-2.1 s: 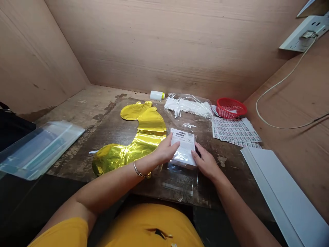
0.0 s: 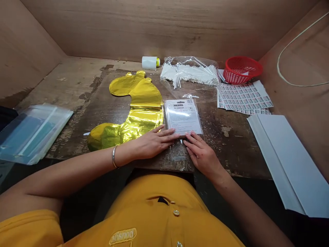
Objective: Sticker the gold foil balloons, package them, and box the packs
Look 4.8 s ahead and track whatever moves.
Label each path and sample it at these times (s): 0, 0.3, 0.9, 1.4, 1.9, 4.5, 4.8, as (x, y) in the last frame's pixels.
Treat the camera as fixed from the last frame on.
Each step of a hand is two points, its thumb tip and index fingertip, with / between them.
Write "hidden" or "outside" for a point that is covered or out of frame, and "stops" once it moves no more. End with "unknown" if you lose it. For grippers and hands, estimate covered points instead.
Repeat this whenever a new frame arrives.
left hand: (167, 147)/(174, 145) (166, 151)/(171, 150) (161, 154)/(171, 150) (160, 158)/(170, 154) (159, 156)/(170, 152) (168, 148)/(168, 151) (165, 147)/(168, 150)
right hand: (188, 147)/(180, 141) (186, 147)/(182, 143) (182, 150)/(182, 143) (171, 159)/(169, 160) (169, 156)/(168, 155) (221, 213)/(222, 216) (215, 177)/(219, 160)

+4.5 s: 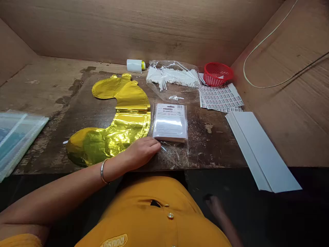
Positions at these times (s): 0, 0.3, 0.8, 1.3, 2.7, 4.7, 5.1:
clear bag of white carded balloon packs: (170, 123) (171, 124) (169, 125) (168, 126) (167, 125) (165, 116) (165, 116)
roll of yellow stickers: (136, 65) (136, 65) (136, 65) (136, 65) (136, 65) (146, 51) (160, 109)
left hand: (158, 148)/(159, 151) (155, 147)/(159, 149) (157, 152)/(159, 150) (156, 145)/(160, 147) (155, 142)/(158, 130) (143, 55)/(142, 53) (154, 113)/(150, 111)
right hand: (210, 203)/(211, 205) (202, 170)/(205, 154) (183, 151)/(175, 143) (182, 146)/(176, 143) (183, 141)/(181, 130) (198, 122)/(196, 119) (165, 110)/(163, 105)

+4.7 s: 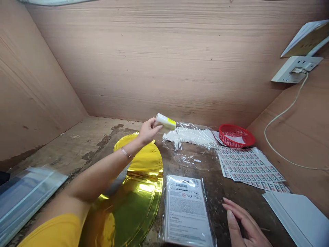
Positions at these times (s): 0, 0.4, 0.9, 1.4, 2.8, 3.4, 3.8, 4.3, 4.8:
roll of yellow stickers: (166, 121) (176, 195) (156, 222) (148, 220) (155, 218) (151, 218) (153, 232) (137, 218) (130, 212)
yellow barcode sticker: hidden (186, 194) (167, 214) (157, 216) (162, 213) (157, 216) outside outside (195, 237)
left hand: (163, 126)/(162, 124) (170, 205)/(165, 195) (159, 218)/(162, 202) (157, 225)/(159, 205) (158, 227)/(160, 206) (156, 226)/(160, 207) (151, 223)/(154, 204) (147, 222)/(151, 208) (180, 242)/outside
right hand: (227, 212)/(222, 203) (183, 204)/(180, 185) (168, 233)/(169, 191) (163, 221)/(160, 215) (162, 221)/(161, 204) (165, 223)/(160, 214) outside (191, 236)/(191, 240) (202, 235)/(202, 233)

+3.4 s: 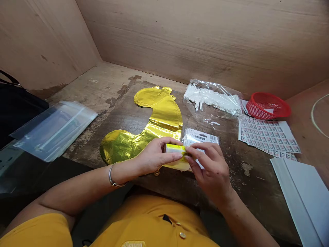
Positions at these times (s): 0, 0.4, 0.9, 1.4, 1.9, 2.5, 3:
roll of yellow stickers: (176, 152) (175, 161) (161, 151) (156, 146) stops
yellow barcode sticker: (183, 150) (199, 172) (206, 174) (210, 169) (207, 176) (205, 176) (203, 158)
left hand: (183, 156)/(183, 147) (178, 154)/(177, 144) (174, 152)/(177, 145) (199, 169)/(193, 172) (205, 169)/(201, 172) (198, 172)/(197, 174) (198, 154)/(195, 156)
right hand: (189, 156)/(187, 148) (207, 171)/(208, 170) (208, 167)/(208, 170) (218, 169)/(216, 168) (225, 170)/(224, 163) (214, 176)/(213, 181) (209, 157)/(209, 162)

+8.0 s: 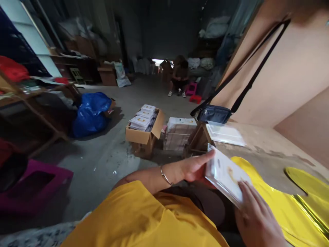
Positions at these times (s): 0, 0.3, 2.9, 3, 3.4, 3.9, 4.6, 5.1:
clear bag of white carded balloon packs: (228, 176) (189, 164) hidden hidden hidden hidden hidden hidden
open cardboard box of balloon packs: (144, 130) (144, 130) (144, 130) (144, 130) (144, 122) (143, 109) (150, 110) (149, 116)
left hand: (219, 156)/(223, 167) (183, 163)/(184, 160) unknown
right hand: (230, 193)/(232, 175) (203, 180)/(197, 162) unknown

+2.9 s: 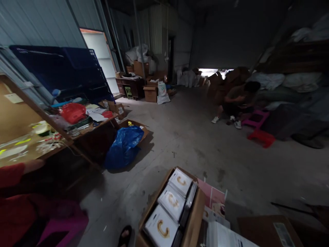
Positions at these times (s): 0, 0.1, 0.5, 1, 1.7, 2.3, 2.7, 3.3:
open cardboard box of balloon packs: (172, 209) (172, 209) (172, 207) (171, 202) (182, 198) (178, 205) stops

